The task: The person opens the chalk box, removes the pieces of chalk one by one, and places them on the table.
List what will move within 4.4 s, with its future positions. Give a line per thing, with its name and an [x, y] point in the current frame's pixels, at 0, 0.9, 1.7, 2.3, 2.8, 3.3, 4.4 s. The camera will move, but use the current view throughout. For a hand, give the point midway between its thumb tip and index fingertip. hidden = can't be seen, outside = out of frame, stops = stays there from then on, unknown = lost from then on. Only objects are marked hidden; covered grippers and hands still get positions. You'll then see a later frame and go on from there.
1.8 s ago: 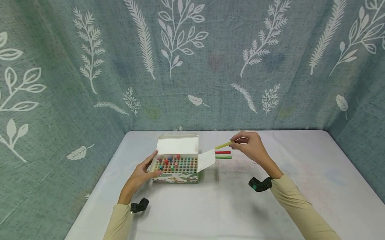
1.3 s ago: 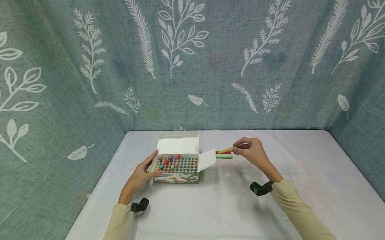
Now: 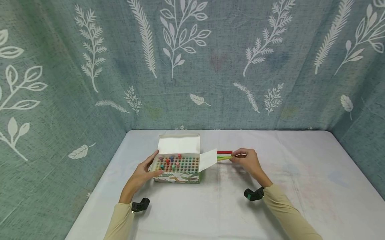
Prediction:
right hand: [223, 157] [223, 162] [217, 150] [200, 152] [184, 158] [172, 162] [168, 165]

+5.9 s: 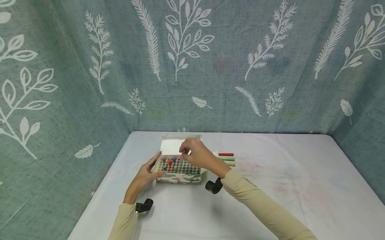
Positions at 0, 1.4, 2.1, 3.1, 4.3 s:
light pink chalk stick: [182, 157] [209, 147] [220, 150] [232, 155] [228, 165]
right hand: [174, 153] [207, 145] [219, 148] [231, 154] [227, 163]

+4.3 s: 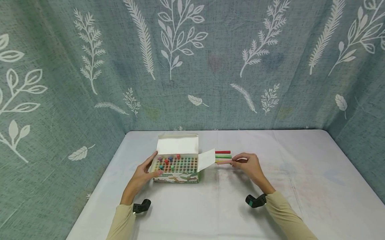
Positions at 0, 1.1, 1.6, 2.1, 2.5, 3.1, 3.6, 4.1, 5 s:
right hand: [224, 161] [222, 166] [221, 166] [218, 153] [209, 149] [190, 152] [179, 157] [173, 158] [169, 154]

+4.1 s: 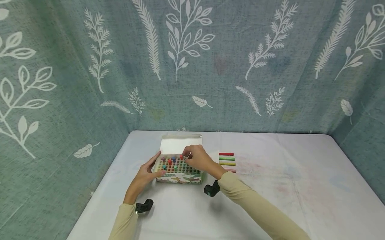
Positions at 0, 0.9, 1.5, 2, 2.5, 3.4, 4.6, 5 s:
coral red chalk stick: [182, 157] hidden hidden hidden [183, 152] [194, 143] [215, 147] [223, 149]
right hand: [177, 158] [173, 154] [173, 154] [174, 153] [174, 145] [190, 141] [215, 144] [224, 147]

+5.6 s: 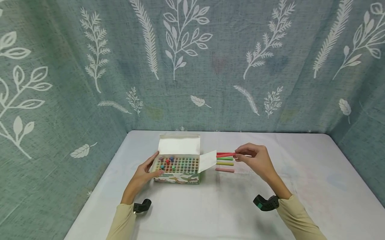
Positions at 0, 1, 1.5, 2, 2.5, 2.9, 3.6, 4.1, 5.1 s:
coral red chalk stick: [227, 155] [230, 165] [228, 170] [225, 174] stops
right hand: [228, 153] [232, 165] [228, 170] [224, 173] [224, 174] [222, 170] [208, 158] [189, 156] [171, 161]

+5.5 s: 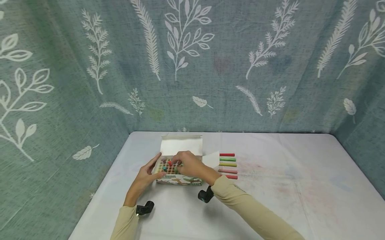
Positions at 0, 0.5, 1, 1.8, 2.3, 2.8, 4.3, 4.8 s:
mint green chalk stick: [176, 170] [176, 169] [176, 169] [176, 169] [176, 167] [181, 162] [223, 146] [234, 145]
right hand: [167, 166] [167, 170] [168, 169] [167, 169] [166, 165] [174, 155] [223, 143] [234, 143]

